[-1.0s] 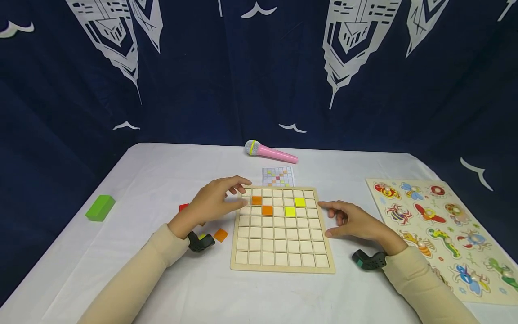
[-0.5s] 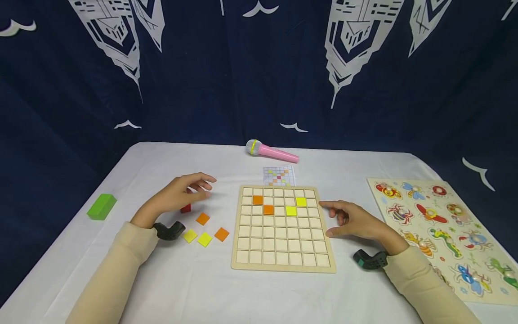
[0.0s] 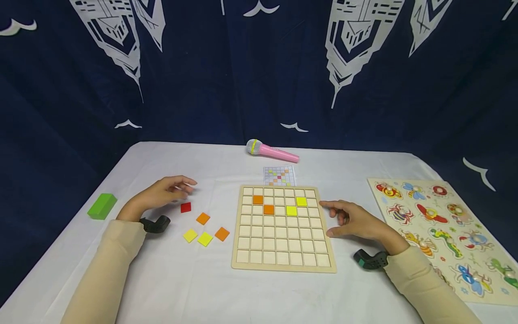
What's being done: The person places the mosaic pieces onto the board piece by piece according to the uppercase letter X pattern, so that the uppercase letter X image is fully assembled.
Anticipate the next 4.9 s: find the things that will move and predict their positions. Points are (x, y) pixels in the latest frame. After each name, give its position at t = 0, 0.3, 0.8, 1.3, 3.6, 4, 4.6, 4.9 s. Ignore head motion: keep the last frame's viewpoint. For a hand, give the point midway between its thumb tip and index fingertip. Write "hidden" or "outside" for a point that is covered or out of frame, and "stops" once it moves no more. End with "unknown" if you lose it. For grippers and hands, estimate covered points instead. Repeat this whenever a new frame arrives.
red square mosaic tile: (185, 207) (185, 207) (192, 207) (194, 203) (257, 205) (267, 210) (278, 219) (279, 219)
left hand: (198, 191) (191, 203) (194, 207) (196, 205) (257, 206) (267, 211) (278, 219) (279, 220)

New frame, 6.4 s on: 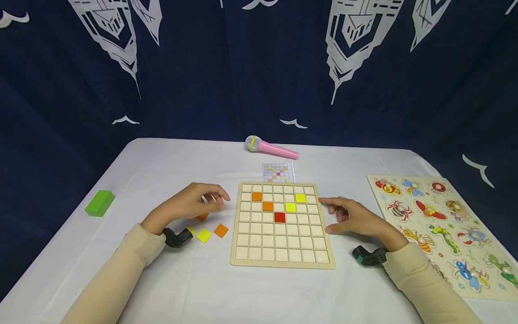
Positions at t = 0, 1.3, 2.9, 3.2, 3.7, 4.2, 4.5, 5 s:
yellow square mosaic tile: (192, 230) (190, 231) (230, 220) (242, 220) (259, 222) (267, 225) stops
left hand: (229, 205) (194, 233) (233, 223) (246, 223) (262, 224) (270, 228) (271, 230) (264, 217)

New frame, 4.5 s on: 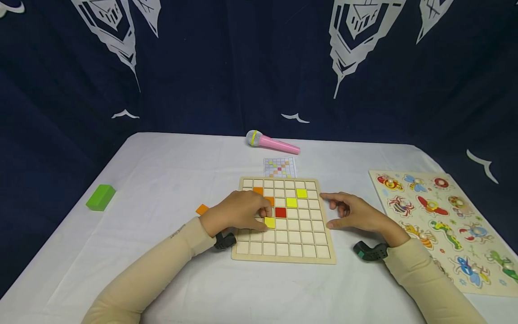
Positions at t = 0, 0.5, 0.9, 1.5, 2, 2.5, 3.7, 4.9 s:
orange square mosaic tile: (202, 210) (202, 210) (202, 210) (202, 210) (202, 210) (204, 209) (228, 200) (276, 212)
left hand: (272, 225) (265, 213) (238, 201) (210, 200) (205, 211) (206, 211) (229, 203) (278, 215)

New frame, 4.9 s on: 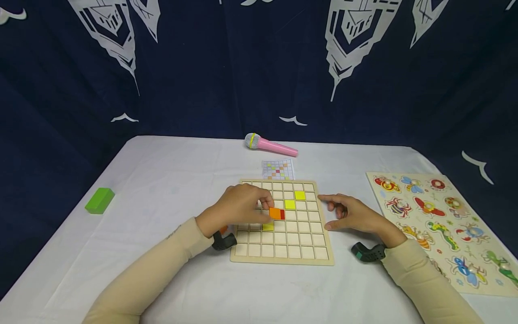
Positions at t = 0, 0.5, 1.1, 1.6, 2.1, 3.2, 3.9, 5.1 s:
orange square mosaic tile: (274, 213) (288, 221) (291, 224) stops
yellow square mosaic tile: (203, 231) (203, 231) (203, 231) (203, 231) (203, 231) (203, 231) (203, 232) (220, 223)
left hand: (276, 216) (291, 222) (293, 226) (295, 228) (294, 227) (233, 211) (208, 232) (221, 225)

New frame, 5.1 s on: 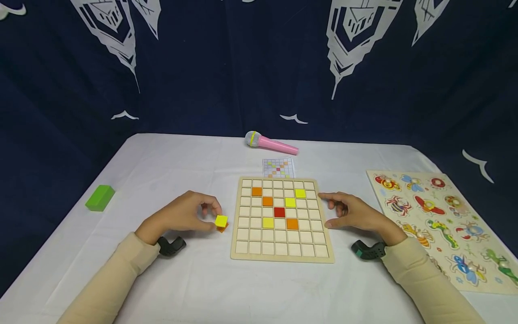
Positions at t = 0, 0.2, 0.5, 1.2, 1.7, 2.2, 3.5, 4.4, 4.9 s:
yellow square mosaic tile: (221, 221) (226, 224) (232, 225) (252, 230) (255, 233) stops
orange square mosaic tile: (221, 229) (221, 229) (221, 229) hidden hidden hidden (224, 223) (245, 209) (272, 213)
left hand: (221, 223) (226, 226) (232, 226) (251, 233) (254, 236) (251, 225) (225, 224) (246, 211) (273, 215)

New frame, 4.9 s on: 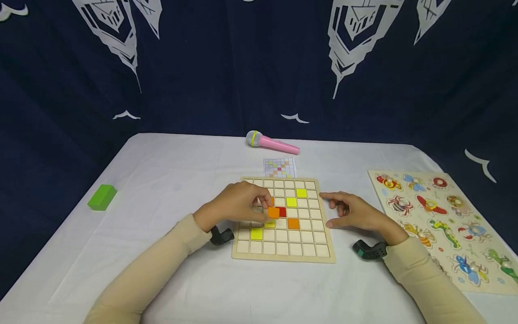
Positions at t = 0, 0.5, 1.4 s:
orange square mosaic tile: (274, 212) (296, 225) hidden
left hand: (274, 214) (298, 227) unknown

